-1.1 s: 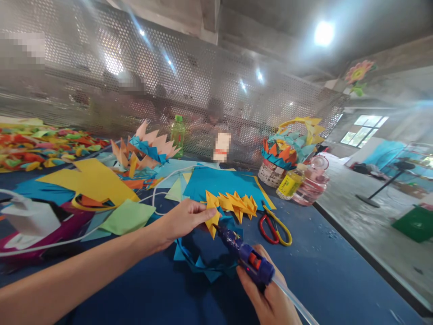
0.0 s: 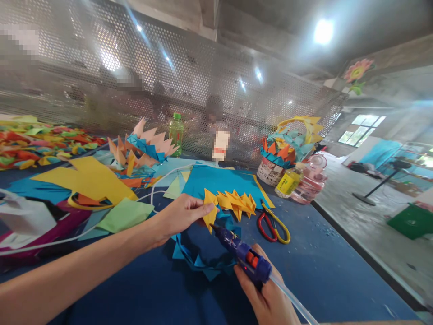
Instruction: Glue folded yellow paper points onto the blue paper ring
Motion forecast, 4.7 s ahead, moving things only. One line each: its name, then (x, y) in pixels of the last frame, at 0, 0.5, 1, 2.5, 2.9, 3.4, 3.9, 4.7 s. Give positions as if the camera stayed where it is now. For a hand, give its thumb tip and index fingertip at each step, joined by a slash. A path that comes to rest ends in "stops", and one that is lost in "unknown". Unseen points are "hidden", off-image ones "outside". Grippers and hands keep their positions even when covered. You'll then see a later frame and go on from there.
blue folded paper ring: (204, 246) (204, 246) (204, 246) (213, 241) (210, 241) (209, 241) (209, 243) (206, 240)
dark blue hot glue gun: (246, 255) (245, 256) (271, 258) (326, 248) stops
folded yellow paper point: (210, 213) (209, 207) (208, 207) (219, 245) (222, 253) (222, 258) stops
left hand: (220, 208)/(210, 224) (220, 204)/(215, 218) (221, 206)/(214, 218) (226, 246)/(226, 258) (228, 255)/(228, 268) (228, 260)/(232, 274) (228, 262)/(225, 280) (225, 261)/(222, 278)
right hand: (242, 265)/(238, 267) (242, 266)/(239, 268) (265, 267)/(265, 254) (235, 277)/(225, 287) (232, 279)/(223, 285) (230, 277)/(221, 282) (230, 275)/(222, 278) (223, 281)/(222, 281)

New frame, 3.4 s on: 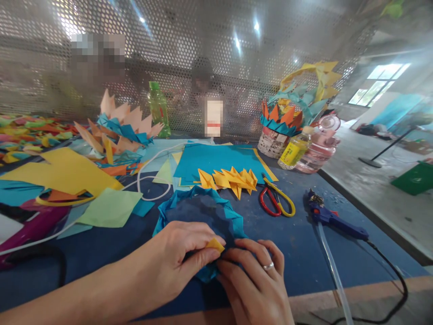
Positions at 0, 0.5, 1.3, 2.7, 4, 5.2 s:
folded yellow paper point: (215, 245) (215, 245) (215, 247) (214, 254) (210, 256) (210, 261)
left hand: (221, 248)/(228, 259) (222, 249)/(221, 266) (218, 249)/(217, 265) (203, 252)/(231, 235) (198, 255)/(229, 234) (205, 256)/(200, 275)
right hand: (224, 266)/(216, 269) (226, 262)/(218, 264) (221, 264)/(218, 266) (214, 272)/(217, 254) (210, 271)/(216, 256) (215, 264)/(214, 267)

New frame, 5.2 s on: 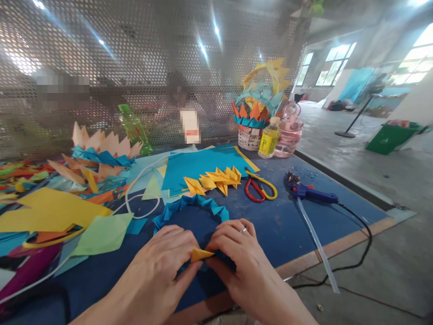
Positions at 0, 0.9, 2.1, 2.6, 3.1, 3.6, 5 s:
blue folded paper ring: (191, 230) (190, 229) (184, 230) (183, 232) (183, 238) (184, 237) (182, 245)
folded yellow paper point: (201, 255) (193, 252) (176, 268) (174, 273) (175, 270) stops
folded yellow paper point: (194, 187) (194, 187) (194, 187) (194, 187) (194, 187) (196, 187) (217, 214)
left hand: (198, 252)/(196, 269) (191, 250)/(192, 259) (175, 267)/(172, 276) (179, 267)/(173, 277) (179, 187)/(179, 193) (197, 181)/(192, 180) (221, 223)/(232, 211)
right hand: (210, 258)/(208, 259) (200, 256)/(201, 256) (190, 267)/(184, 270) (182, 281)/(185, 262) (227, 238)/(220, 233) (231, 238)/(224, 235) (233, 220)/(230, 241)

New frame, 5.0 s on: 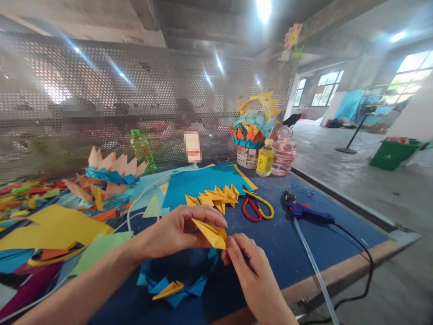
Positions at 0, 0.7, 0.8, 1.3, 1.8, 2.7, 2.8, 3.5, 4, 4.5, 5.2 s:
dark blue hot glue gun: (304, 211) (304, 211) (304, 211) (304, 211) (300, 210) (231, 242) (231, 242) (231, 241) (231, 244) stops
folded yellow paper point: (212, 234) (217, 222) (216, 224) (207, 219) (198, 214) (194, 213) (195, 213) (193, 216) (192, 217) (190, 211) (187, 207)
left hand: (215, 242)/(226, 231) (222, 221)/(221, 228) (222, 224)/(221, 230) (212, 217)/(210, 225) (206, 212)/(202, 216) (200, 211)/(197, 217) (199, 211)/(198, 218) (197, 212)/(185, 221) (196, 212)/(184, 220) (195, 208)/(197, 215) (192, 205)/(194, 211)
right hand: (228, 240)/(225, 262) (226, 241)/(221, 251) (225, 241)/(220, 251) (276, 227)/(265, 222) (312, 216)/(303, 204) (231, 249)/(225, 246) (230, 250)/(226, 248) (229, 250)/(228, 253) (228, 253)/(227, 252) (229, 253)/(228, 255) (227, 255)/(227, 256)

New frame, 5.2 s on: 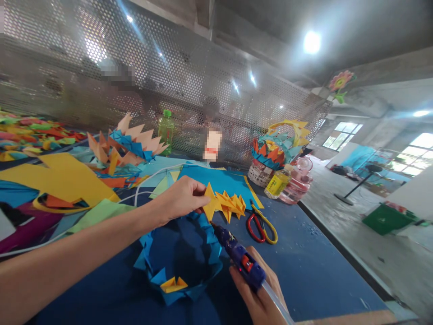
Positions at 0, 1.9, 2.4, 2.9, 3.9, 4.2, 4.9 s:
blue folded paper ring: (179, 257) (179, 257) (188, 258) (193, 252) (188, 258) stops
dark blue hot glue gun: (241, 258) (328, 251) stops
folded yellow paper point: (210, 203) (211, 203) (200, 248) (201, 256) (202, 271) stops
left hand: (213, 202)/(211, 209) (215, 204)/(216, 209) (202, 245)/(200, 258) unknown
right hand: (238, 267)/(233, 267) (247, 291)/(235, 272) (219, 286)/(209, 300) (217, 287)/(210, 305) (209, 289)/(208, 291) (210, 287)/(208, 292) (210, 285)/(209, 292)

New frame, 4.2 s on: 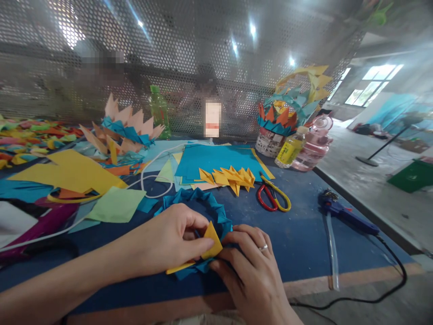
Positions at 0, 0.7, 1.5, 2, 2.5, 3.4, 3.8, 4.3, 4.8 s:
blue folded paper ring: (194, 233) (193, 232) (192, 230) (189, 232) (186, 237) (191, 233) (184, 210) (188, 212) (188, 212)
folded yellow paper point: (179, 268) (179, 268) (179, 268) (179, 268) (179, 268) (157, 275) (158, 217) stops
folded yellow paper point: (212, 242) (211, 242) (210, 254) (212, 261) (209, 266) (180, 228) stops
right hand: (218, 256)/(218, 259) (219, 253)/(219, 260) (217, 256)/(215, 251) (215, 259)/(211, 259) (217, 262)/(207, 260) (250, 253)/(219, 250) (220, 238)/(201, 230) (233, 241)/(220, 228) (247, 245)/(234, 233)

